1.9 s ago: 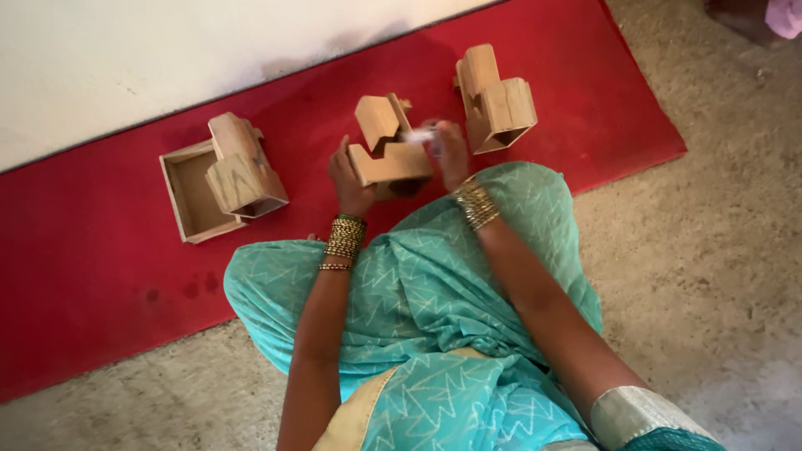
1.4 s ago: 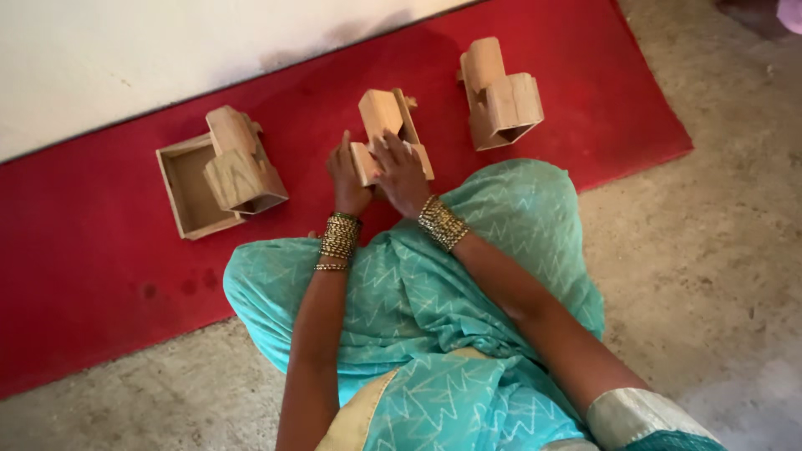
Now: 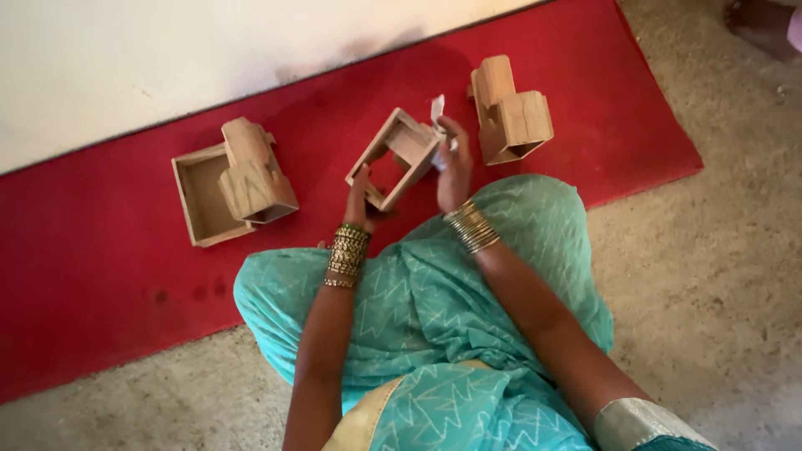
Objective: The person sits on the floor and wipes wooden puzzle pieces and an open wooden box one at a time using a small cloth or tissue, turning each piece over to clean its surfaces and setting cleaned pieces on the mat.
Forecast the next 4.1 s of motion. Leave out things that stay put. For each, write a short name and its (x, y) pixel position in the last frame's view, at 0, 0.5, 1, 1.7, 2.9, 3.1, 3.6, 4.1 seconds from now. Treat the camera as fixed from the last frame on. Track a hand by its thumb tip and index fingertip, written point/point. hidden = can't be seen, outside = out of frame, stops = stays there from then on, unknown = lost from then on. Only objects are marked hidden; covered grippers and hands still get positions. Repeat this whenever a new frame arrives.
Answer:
wooden toy engine: (395, 158) (380, 144) (399, 160) (401, 164) (387, 175) (387, 180) (399, 161) (408, 172)
small white cloth: (437, 125) (367, 177) (414, 179) (412, 171) hidden hidden hidden (397, 178)
left hand: (362, 160)/(371, 162) (349, 155)/(371, 156) (376, 152)/(378, 154) (373, 156)/(370, 154) (350, 169)/(350, 156) (360, 168)/(358, 149) (389, 202)/(407, 169) (389, 192)/(382, 147)
right hand: (441, 134)/(443, 110) (376, 197)/(364, 174) (412, 166)/(416, 164) (395, 183)/(419, 156) (409, 132)/(404, 109) (425, 131)/(415, 113) (413, 172)/(408, 173) (395, 166)/(390, 159)

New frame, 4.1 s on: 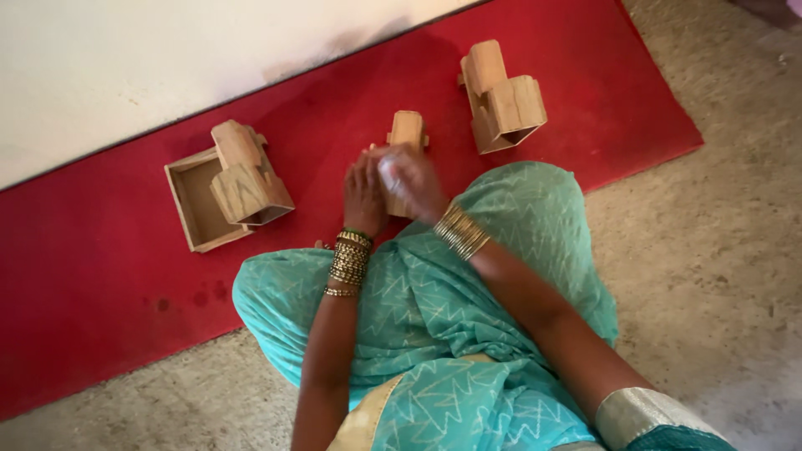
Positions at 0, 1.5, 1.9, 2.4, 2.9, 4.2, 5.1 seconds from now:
wooden toy engine: (501, 98) (501, 98) (501, 98) (501, 98) (501, 98) (524, 78) (542, 75)
wooden toy engine: (402, 165) (380, 180) (387, 172) (411, 172) (428, 170) (467, 95) (495, 93)
small white cloth: (390, 173) hidden hidden hidden hidden (536, 131) (543, 141)
left hand: (384, 187)/(374, 142) (338, 150)/(336, 173) (367, 147)/(360, 168) (402, 167)/(392, 179) (462, 175)/(444, 180) (444, 62)/(448, 93) (431, 124)/(399, 86)
right hand: (387, 161)/(382, 154) (390, 101)/(393, 71) (364, 102)/(374, 84) (389, 60)/(388, 75) (400, 162)/(401, 159) (556, 72)/(550, 83) (577, 75)/(567, 81)

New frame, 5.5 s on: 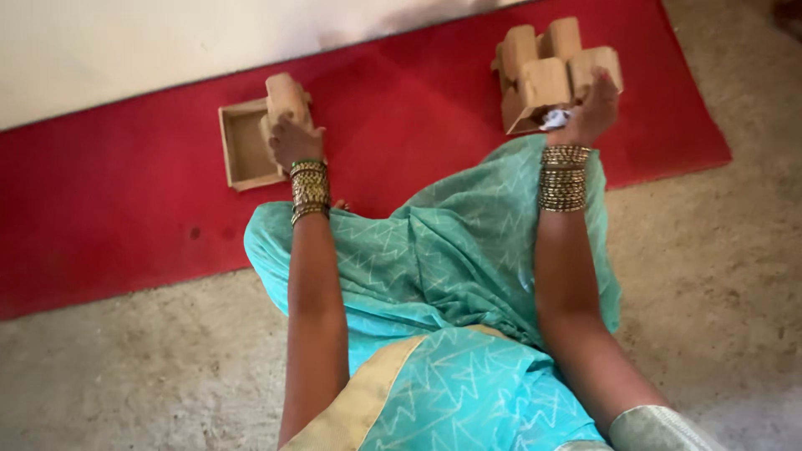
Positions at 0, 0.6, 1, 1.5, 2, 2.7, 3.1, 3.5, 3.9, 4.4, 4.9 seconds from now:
wooden toy engine with dark grain: (289, 123) (292, 124) (379, 107) (401, 119) (410, 122) (399, 128) (391, 151) (389, 149) (397, 124) (387, 123) (403, 140)
small white cloth: (555, 119) (474, 140) (453, 131) (414, 124) (423, 125) (435, 127) (444, 121) (453, 114) (463, 107) (448, 111) (435, 114)
left hand: (330, 122)/(279, 99) (310, 113)/(253, 100) (369, 102)/(326, 91) (382, 109)/(367, 110) (377, 108)/(379, 102) (401, 112)/(398, 123) (401, 118)/(416, 129) (399, 112)/(418, 116) (375, 111)/(389, 110) (341, 111)/(367, 105) (350, 104)/(369, 107)
right hand: (615, 50)/(601, 53) (460, 92)/(467, 85) (441, 106)/(442, 88) (400, 105)/(423, 85) (390, 117)/(399, 98) (429, 98)/(417, 100) (395, 107)/(395, 84) (415, 102)/(426, 83) (466, 80)/(454, 83) (391, 95)/(393, 83) (440, 94)/(413, 96)

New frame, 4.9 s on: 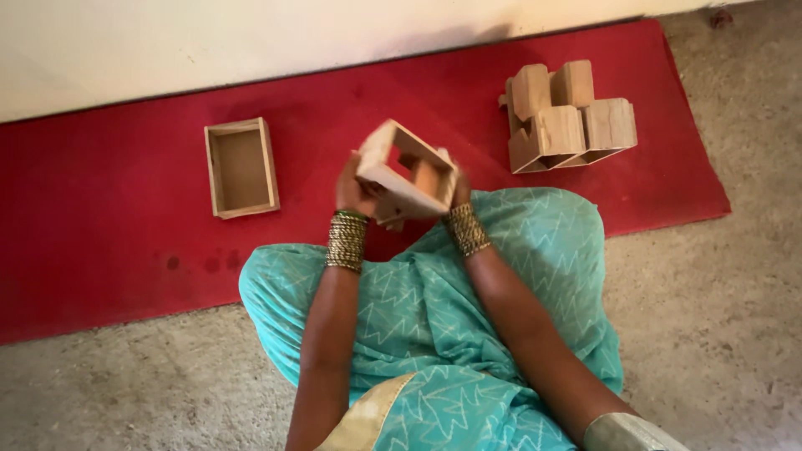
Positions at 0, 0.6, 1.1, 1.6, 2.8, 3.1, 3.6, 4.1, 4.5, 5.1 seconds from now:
wooden toy engine with dark grain: (406, 174) (394, 204) (393, 206) (393, 206) (408, 186) (407, 185) (374, 156) (382, 146) (388, 146) (503, 120)
small white cloth: (444, 154) (420, 195) (394, 154) hidden (437, 168) (438, 175) (427, 178) (438, 203) (407, 188) (490, 167)
left hand: (353, 135)/(373, 139) (387, 153)/(391, 156) (416, 214)/(372, 182) (407, 225)/(390, 187) (394, 183)/(362, 160) (394, 182)/(360, 159) (374, 168)/(333, 158) (383, 167)/(363, 136) (383, 167)/(364, 135) (374, 154)/(351, 134)
right hand: (451, 135)/(422, 133) (419, 155)/(409, 164) (376, 163)/(383, 156) (382, 137)/(390, 144) (431, 153)/(425, 147) (429, 138)/(413, 148) (412, 153)/(410, 161) (418, 150)/(414, 160) (414, 131)/(404, 123) (511, 116)/(515, 106)

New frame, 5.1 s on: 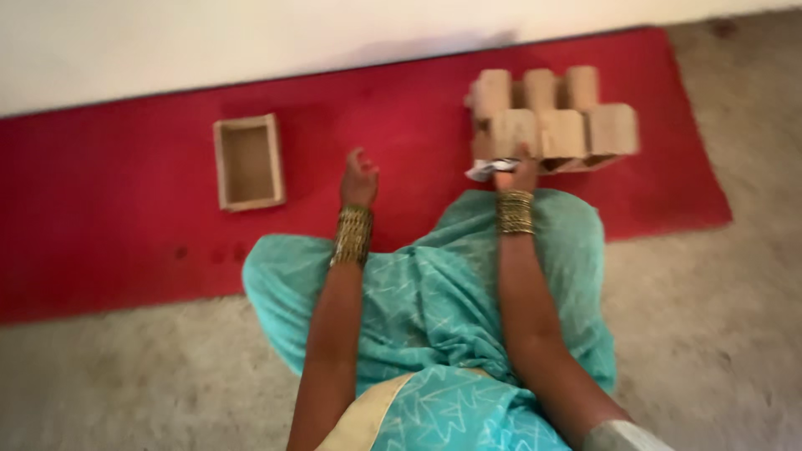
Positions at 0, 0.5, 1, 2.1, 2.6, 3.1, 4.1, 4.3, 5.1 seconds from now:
open wooden box: (248, 162) (249, 163) (345, 156) (400, 187) (395, 188) (400, 191) (406, 187) (423, 166) (410, 175)
small white cloth: (491, 168) (479, 185) (466, 197) (395, 165) hidden hidden (451, 166) hidden hidden
left hand: (379, 153)/(357, 133) (305, 177)/(290, 181) (382, 128)/(378, 118) (359, 146)/(364, 138) (347, 149)/(362, 148) (372, 157)/(382, 185) (376, 160)/(384, 174) (391, 155)/(407, 153) (366, 155)/(389, 164)
right hand: (513, 119)/(518, 109) (529, 127)/(515, 133) (509, 135)/(497, 163) (377, 155)/(395, 122) (396, 161)/(417, 137) (398, 143)/(388, 147) (443, 124)/(449, 139) (397, 138)/(409, 153) (372, 164)/(379, 144)

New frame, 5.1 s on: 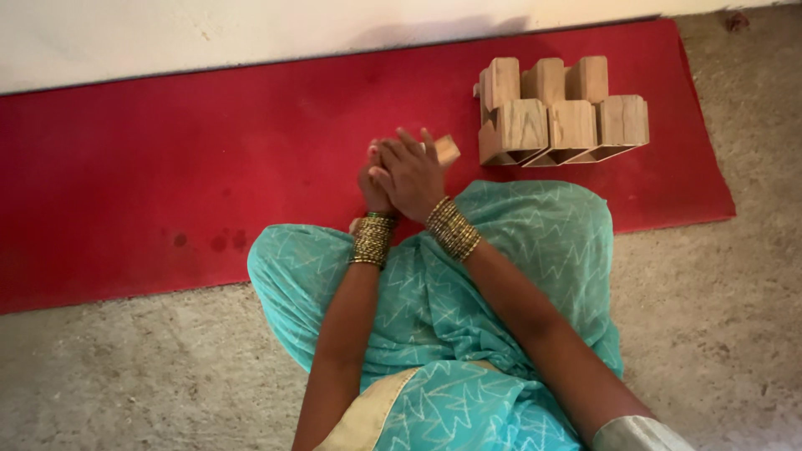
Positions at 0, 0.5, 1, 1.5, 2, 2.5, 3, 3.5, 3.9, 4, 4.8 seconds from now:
open wooden box: (420, 164) (414, 176) (393, 158) (374, 147) (380, 148) (412, 162) (423, 165) (393, 151) (391, 154) (402, 157) (388, 151)
small white cloth: hidden hidden (449, 190) (417, 177) (377, 161) (399, 136) (409, 165) (417, 191) (398, 125) (401, 111) (404, 183)
left hand: (373, 143)/(397, 153) (350, 143)/(378, 160) (316, 162)/(339, 138) (342, 149)/(368, 135) (342, 151)/(375, 134) (367, 160)/(399, 150) (386, 155)/(409, 151) (363, 153)/(394, 144) (366, 157)/(395, 147) (372, 159)/(401, 151) (356, 153)/(384, 144)
right hand: (380, 152)/(387, 132) (452, 125)/(426, 142) (469, 138)/(455, 158) (420, 174)/(415, 193) (390, 178)/(380, 151) (400, 143)/(404, 117) (413, 127)/(425, 127) (422, 197)/(418, 193) (403, 162)/(415, 128) (406, 139)/(419, 106) (418, 172)/(416, 163)

